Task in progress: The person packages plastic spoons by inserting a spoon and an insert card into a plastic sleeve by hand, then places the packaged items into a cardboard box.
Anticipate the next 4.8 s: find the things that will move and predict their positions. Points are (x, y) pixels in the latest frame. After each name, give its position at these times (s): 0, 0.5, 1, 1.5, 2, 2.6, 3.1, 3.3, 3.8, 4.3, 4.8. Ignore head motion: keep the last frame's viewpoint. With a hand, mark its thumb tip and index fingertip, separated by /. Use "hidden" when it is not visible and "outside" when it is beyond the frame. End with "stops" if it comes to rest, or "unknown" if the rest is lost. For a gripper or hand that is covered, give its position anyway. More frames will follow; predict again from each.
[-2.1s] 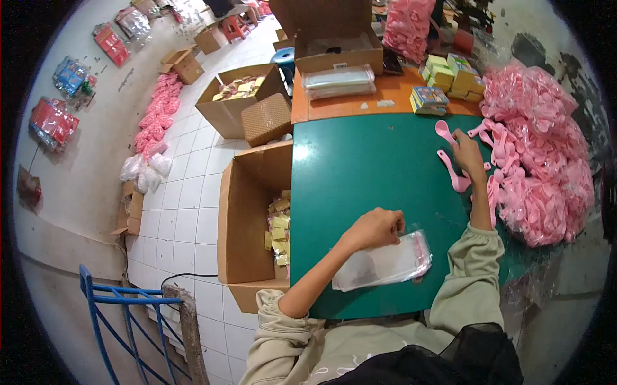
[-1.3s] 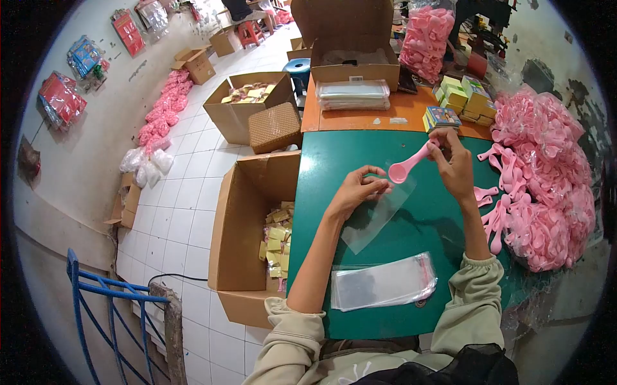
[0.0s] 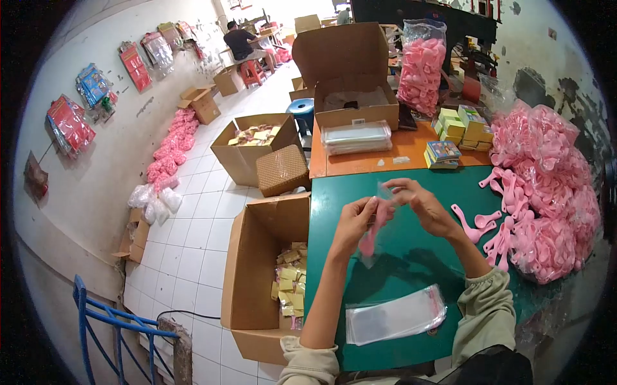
pink plastic spoon: (373, 232) (361, 229) (368, 243) (374, 253) (394, 261) (407, 217) (401, 230) (399, 235) (393, 245) (396, 244) (395, 240)
clear plastic sleeve: (376, 227) (365, 210) (382, 225) (392, 244) (402, 248) (412, 212) (388, 227) (388, 227) (386, 239) (389, 237) (387, 232)
printed insert card with yellow back: (443, 149) (441, 150) (439, 155) (418, 233) (405, 244) (408, 209) (386, 219) (386, 219) (382, 231) stops
left hand: (376, 197)/(387, 203) (355, 187)/(368, 192) (381, 199)/(392, 207) (401, 217)/(403, 223) (403, 231)/(400, 209) (377, 215)/(370, 195) (381, 252)/(379, 238) (380, 251)/(379, 237) (378, 255)/(379, 237) (382, 251)/(389, 246) (378, 256)/(379, 250)
right hand: (411, 202)/(388, 197) (451, 147)/(458, 152) (453, 150)/(452, 149) (431, 221)/(436, 215) (423, 235)/(432, 231) (423, 207)/(427, 202) (394, 264)/(392, 255) (394, 265)/(396, 258) (435, 270)/(437, 262) (489, 228)/(491, 201) (403, 245)/(405, 241)

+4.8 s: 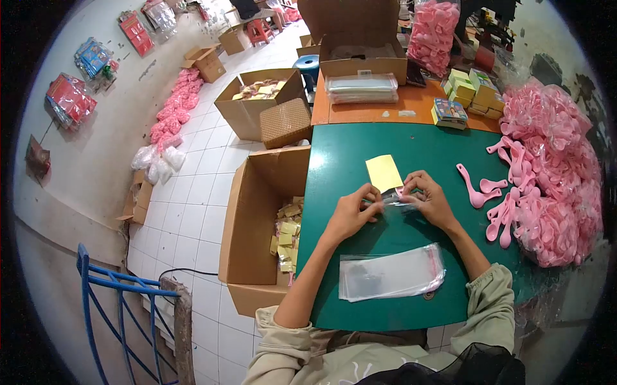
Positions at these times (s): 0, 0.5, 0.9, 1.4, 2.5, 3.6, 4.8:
pink plastic spoon: (396, 191) (395, 191) (372, 194) hidden hidden hidden hidden
clear plastic sleeve: (388, 181) (382, 175) (365, 176) hidden hidden hidden hidden
printed insert card with yellow back: (384, 173) (381, 171) (365, 171) hidden hidden hidden hidden
pink plastic spoon: (469, 187) (469, 187) (469, 187) (466, 186) (418, 191) (368, 220) (377, 232)
clear plastic sleeve: hidden hidden hidden (394, 272) (385, 232) (378, 203) (387, 214)
printed insert card with yellow back: (450, 110) (450, 110) (450, 110) (450, 110) (450, 110) (442, 107) (443, 174)
left hand: (377, 206)/(379, 200) (376, 196)/(370, 192) (359, 193)/(355, 173) (415, 255)/(415, 236) (393, 208)/(389, 197) (370, 187)/(384, 195) (394, 191)/(403, 196)
right hand: (404, 196)/(406, 192) (402, 186)/(404, 183) (413, 180)/(414, 167) (459, 160)/(461, 155) (438, 162)/(438, 157) (431, 108)/(437, 114) (466, 175)/(466, 166)

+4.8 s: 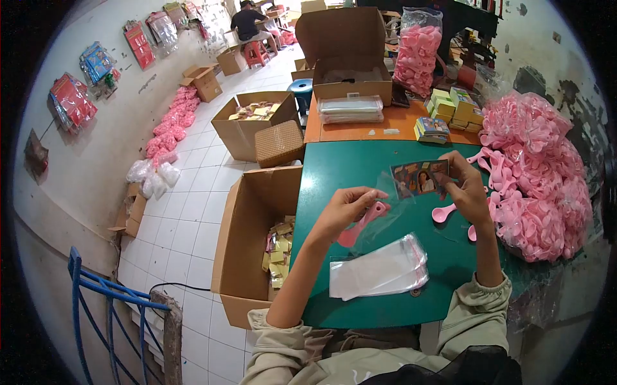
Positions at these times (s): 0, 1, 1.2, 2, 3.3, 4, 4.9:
pink plastic spoon: (362, 224) (378, 235) (385, 216) hidden hidden (376, 210) (376, 201)
clear plastic sleeve: (371, 214) (382, 229) (384, 211) (377, 203) (377, 190) (373, 201) (373, 198)
printed insert card with yellow back: (420, 178) (386, 223) (384, 207) (375, 193) (378, 178) (373, 192) (372, 186)
left hand: (376, 193)/(385, 198) (385, 217)/(381, 207) (365, 213)/(367, 200) (366, 216)/(366, 201) (361, 215)/(358, 197) (361, 213)/(357, 193) (362, 213)/(365, 205)
right hand: (439, 175)/(438, 167) (399, 225)/(403, 221) (405, 210)/(412, 212) (387, 234)/(384, 222) (372, 225)/(375, 215) (383, 238)/(386, 231) (387, 213)/(388, 204)

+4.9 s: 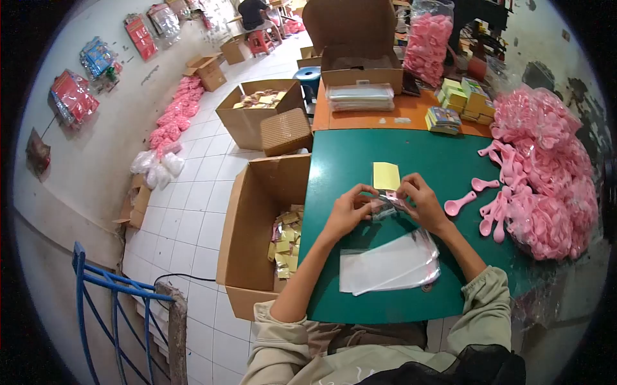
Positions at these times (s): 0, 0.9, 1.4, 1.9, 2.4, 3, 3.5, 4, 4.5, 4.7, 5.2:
pink plastic spoon: (389, 193) (394, 192) (392, 199) (392, 200) (284, 191) hidden hidden hidden hidden hidden hidden
clear plastic sleeve: (386, 189) (387, 183) (385, 184) (384, 184) (290, 196) hidden hidden hidden hidden hidden hidden
printed insert card with yellow back: (386, 176) (387, 177) (384, 179) (383, 180) (291, 197) hidden hidden hidden hidden hidden hidden
pink plastic spoon: (460, 203) (460, 203) (460, 203) (460, 203) (455, 200) (436, 208) (435, 197) (422, 200) (419, 207) (418, 211) (405, 201)
clear plastic sleeve: hidden hidden hidden hidden (391, 260) (395, 257) (389, 238) (390, 239) (389, 240) (392, 241) (390, 223)
left hand: (374, 204)/(377, 196) (377, 201)/(375, 198) (379, 201)/(373, 200) (377, 200)/(373, 188) (338, 187)/(328, 178) (406, 229)/(406, 214) (399, 216)/(397, 206) (398, 212)/(395, 203) (401, 218)/(403, 217) (404, 214)/(407, 216) (391, 201)/(401, 210)
right hand: (400, 204)/(401, 195) (401, 201)/(402, 197) (399, 192)/(399, 194) (399, 195)/(395, 186) (464, 202)/(459, 194) (446, 188)/(446, 179) (449, 177)/(453, 173) (438, 183)/(443, 176) (432, 189)/(437, 180) (430, 193)/(435, 184) (424, 184)/(426, 181)

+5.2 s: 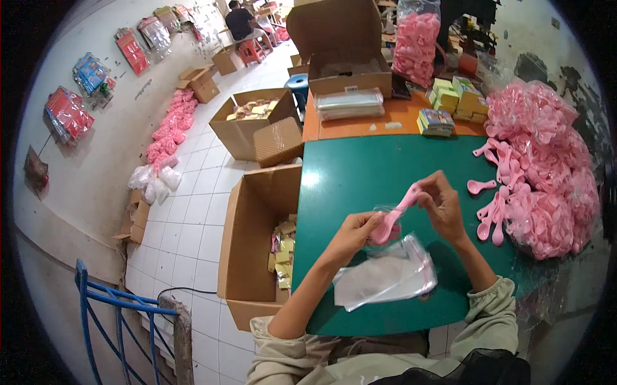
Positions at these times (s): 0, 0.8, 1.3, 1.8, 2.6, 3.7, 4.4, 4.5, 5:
pink plastic spoon: (395, 214) (358, 245) (360, 257) (365, 259) (376, 254) (373, 254) (379, 248) (378, 247) (369, 251)
clear plastic sleeve: (382, 236) (367, 228) (370, 242) (377, 249) (383, 244) stops
printed insert card with yellow back: (436, 118) (434, 119) (412, 196) (421, 222) (425, 228) (409, 229) (404, 234) stops
left hand: (382, 213)/(393, 221) (372, 210)/(380, 217) (379, 215)/(389, 219) (383, 215)/(391, 212) (393, 215)/(394, 213) (393, 223)/(394, 214) (394, 223)/(391, 219) (394, 222)/(389, 219) (398, 225)/(390, 220)
right hand: (415, 195)/(417, 191) (443, 120)/(445, 118) (430, 197)/(430, 188) (439, 217)/(433, 203) (443, 222)/(437, 211) (419, 226)/(417, 219) (421, 222)/(415, 214) (422, 221)/(416, 212) (418, 233)/(418, 223)

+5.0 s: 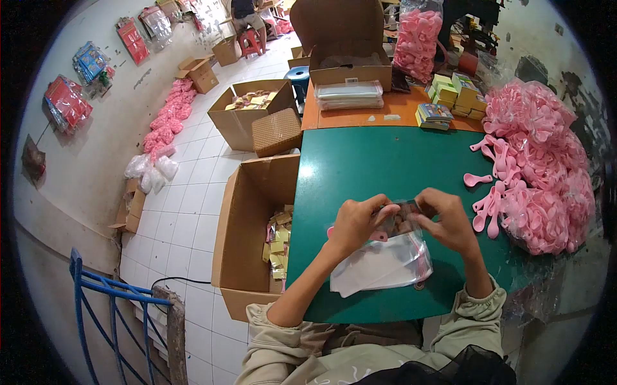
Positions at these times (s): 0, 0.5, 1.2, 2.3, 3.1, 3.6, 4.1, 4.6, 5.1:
pink plastic spoon: (366, 235) (382, 233) (391, 216) hidden (392, 208) (384, 207) (375, 207) (367, 207) hidden
clear plastic sleeve: (381, 225) (388, 226) (393, 209) (382, 196) (385, 198) (383, 188) (380, 189) (363, 188) hidden
printed insert card with yellow back: (397, 218) (393, 220) (390, 204) (382, 189) (383, 187) (382, 185) (380, 186) (362, 184) hidden
pink plastic spoon: (476, 179) (476, 179) (476, 179) (476, 179) (476, 179) (476, 179) (476, 179) (476, 179) (449, 177)
left hand: (395, 210)/(387, 205) (385, 223)/(380, 196) (372, 214)/(367, 177) (372, 211)/(374, 194) (378, 209)/(388, 209) (379, 213)/(375, 208) (374, 203)/(367, 201) (352, 197)/(353, 186) (386, 231)/(378, 218)
right hand: (415, 219)/(415, 209) (408, 221)/(414, 218) (414, 204)/(416, 202) (375, 237)/(378, 230) (459, 226)/(467, 192) (399, 203)/(403, 203) (397, 196)/(402, 197) (426, 182)/(422, 172) (463, 181)/(462, 177)

